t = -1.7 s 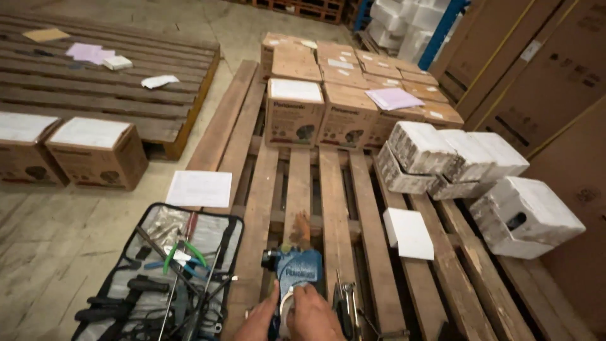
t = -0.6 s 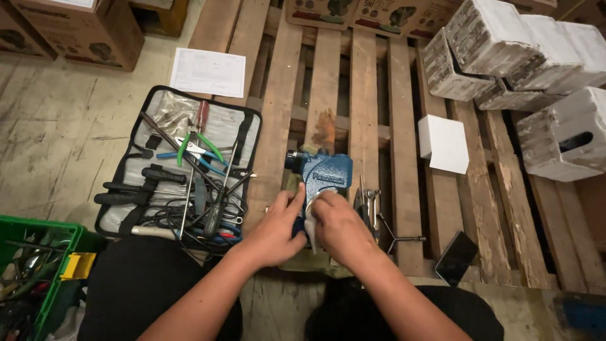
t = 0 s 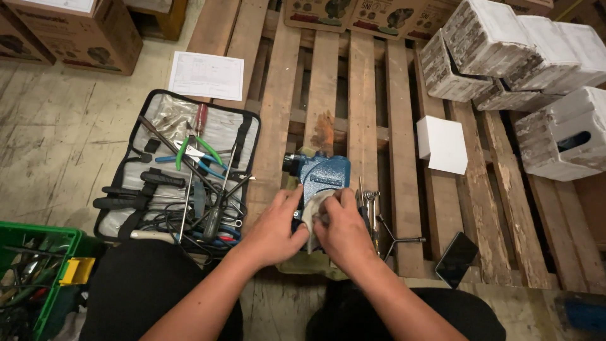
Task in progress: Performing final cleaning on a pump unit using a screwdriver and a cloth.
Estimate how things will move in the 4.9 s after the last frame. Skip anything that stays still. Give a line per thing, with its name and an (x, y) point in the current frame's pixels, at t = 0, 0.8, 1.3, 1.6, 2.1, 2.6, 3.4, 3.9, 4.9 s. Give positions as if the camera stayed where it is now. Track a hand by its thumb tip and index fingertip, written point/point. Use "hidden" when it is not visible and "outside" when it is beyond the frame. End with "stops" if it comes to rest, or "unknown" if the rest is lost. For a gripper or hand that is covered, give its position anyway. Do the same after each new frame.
left hand: (304, 231)/(301, 187) (305, 227)/(309, 189) (304, 221)/(308, 185) (304, 222)/(306, 185) (302, 221)/(307, 185) (303, 222)/(308, 188) (304, 223)/(310, 188) (306, 219)/(311, 196) (297, 214)/(308, 194)
right hand: (316, 221)/(325, 213) (314, 218)/(314, 214) (328, 225)/(319, 221) (329, 224)/(326, 223) (317, 219)/(321, 220) (322, 219)/(320, 213) (321, 222)/(318, 212) (327, 206)/(326, 203) (317, 216)/(330, 215)

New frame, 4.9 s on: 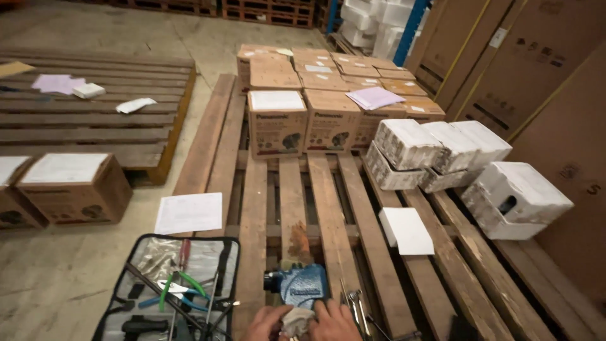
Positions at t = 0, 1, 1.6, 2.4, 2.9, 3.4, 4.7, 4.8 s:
small grey-white cleaning cloth: (297, 321) (305, 310) (297, 313) (330, 279) (302, 302) (298, 315) (294, 312) (291, 318)
left hand: (285, 332)/(292, 308) outside/(291, 302) outside/(289, 302) outside/(291, 301) outside/(281, 296) stops
right hand: (303, 330)/(316, 326) (315, 321)/(315, 319) (311, 320)/(305, 316) (341, 290)/(335, 276) (310, 317)/(308, 313) (316, 325)/(314, 326) (293, 330)/(290, 327) (292, 340)/(291, 339)

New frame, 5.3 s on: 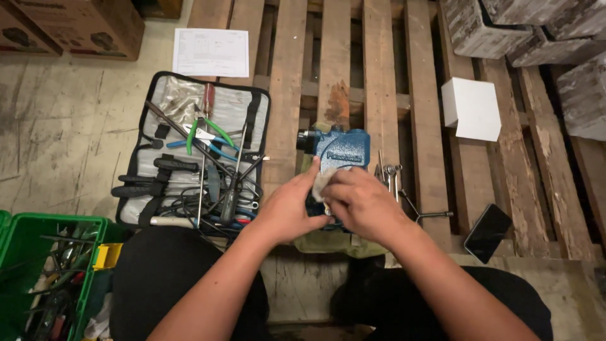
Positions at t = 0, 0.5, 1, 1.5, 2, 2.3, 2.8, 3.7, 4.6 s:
small grey-white cleaning cloth: (326, 182) (340, 167) (329, 178) (327, 179) (343, 191) (342, 188) (358, 181) (363, 211) (360, 206)
left hand: (328, 225)/(316, 157) (331, 225)/(319, 157) (331, 225)/(317, 158) (326, 224)/(315, 159) (329, 226)/(317, 158) (331, 225)/(319, 159) (332, 225)/(318, 159) (316, 207)/(318, 157) (304, 258)/(300, 212)
right hand: (327, 199)/(327, 201) (351, 184)/(352, 182) (330, 194)/(329, 195) (322, 198)/(323, 199) (352, 216)/(348, 217) (345, 202)/(340, 202) (355, 195)/(356, 187) (356, 221)/(357, 208) (358, 210)/(359, 193)

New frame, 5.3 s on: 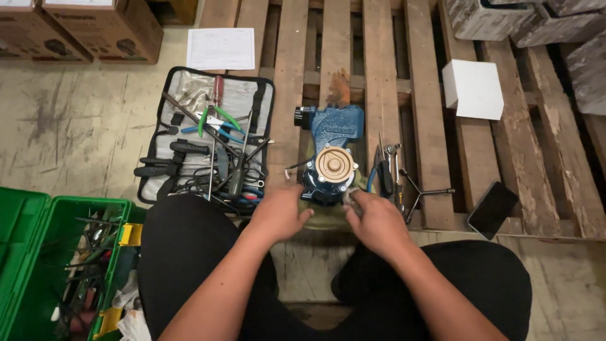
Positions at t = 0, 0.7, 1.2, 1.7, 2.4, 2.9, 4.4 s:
small grey-white cleaning cloth: (350, 198) (344, 245) (315, 191) (308, 186) (328, 204) (353, 197) (351, 187)
left hand: (310, 215)/(303, 195) (301, 202)/(293, 200) (305, 203)/(305, 191) (304, 202)/(304, 186) (312, 210)/(311, 204) (309, 199)/(307, 187) (308, 201)/(308, 194)
right hand: (345, 214)/(348, 202) (343, 244)/(340, 238) (317, 239)/(317, 198) (320, 226)/(309, 188) (342, 238)/(352, 228) (359, 193)/(365, 171) (349, 193)/(349, 186)

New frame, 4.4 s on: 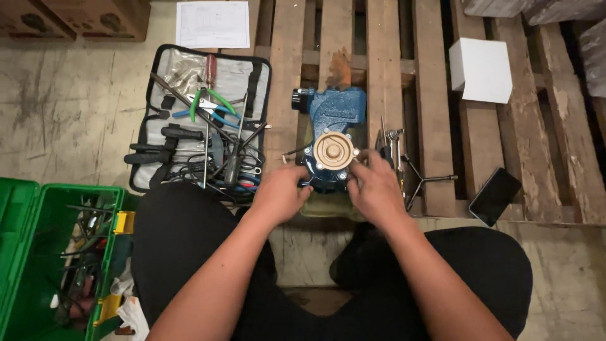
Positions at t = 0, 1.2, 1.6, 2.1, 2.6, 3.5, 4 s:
small grey-white cleaning cloth: (352, 174) hidden hidden (304, 142) hidden hidden (325, 208)
left hand: (308, 189)/(308, 182) (301, 149)/(309, 143) (305, 148)/(318, 141) (294, 149)/(309, 145) (301, 144)/(312, 148) (305, 179)/(307, 184) (316, 203)/(328, 198)
right hand: (350, 180)/(350, 173) (340, 156)/(344, 133) (341, 157)/(344, 133) (342, 157)/(347, 137) (343, 155)/(348, 139) (382, 160)/(385, 155) (335, 228)/(341, 203)

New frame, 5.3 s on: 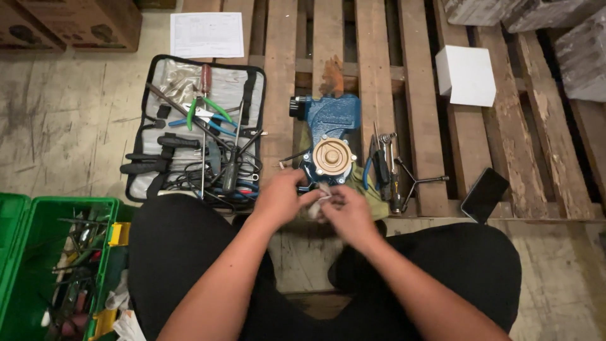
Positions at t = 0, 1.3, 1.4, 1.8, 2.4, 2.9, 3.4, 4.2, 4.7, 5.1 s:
small grey-white cleaning cloth: (320, 201) (344, 192) (342, 192) (343, 193) (343, 194) (343, 194) (344, 194) (344, 186) (348, 180) (343, 187)
left hand: (317, 194)/(305, 188) (383, 290)/(337, 282) (352, 276)/(321, 288) (299, 285)/(291, 295) (288, 299)/(317, 307) (351, 316)/(329, 304) (324, 305)/(327, 300) (341, 238)/(341, 236) (346, 164)/(336, 131) (345, 166)/(339, 135)
right hand: (320, 208)/(323, 193) (350, 169)/(353, 157) (351, 168)/(353, 156) (351, 168)/(353, 157) (352, 169)/(355, 157) (352, 168)/(354, 157) (354, 170)/(353, 158) (354, 165)/(356, 157) (349, 159)/(349, 158) (349, 156)/(345, 171)

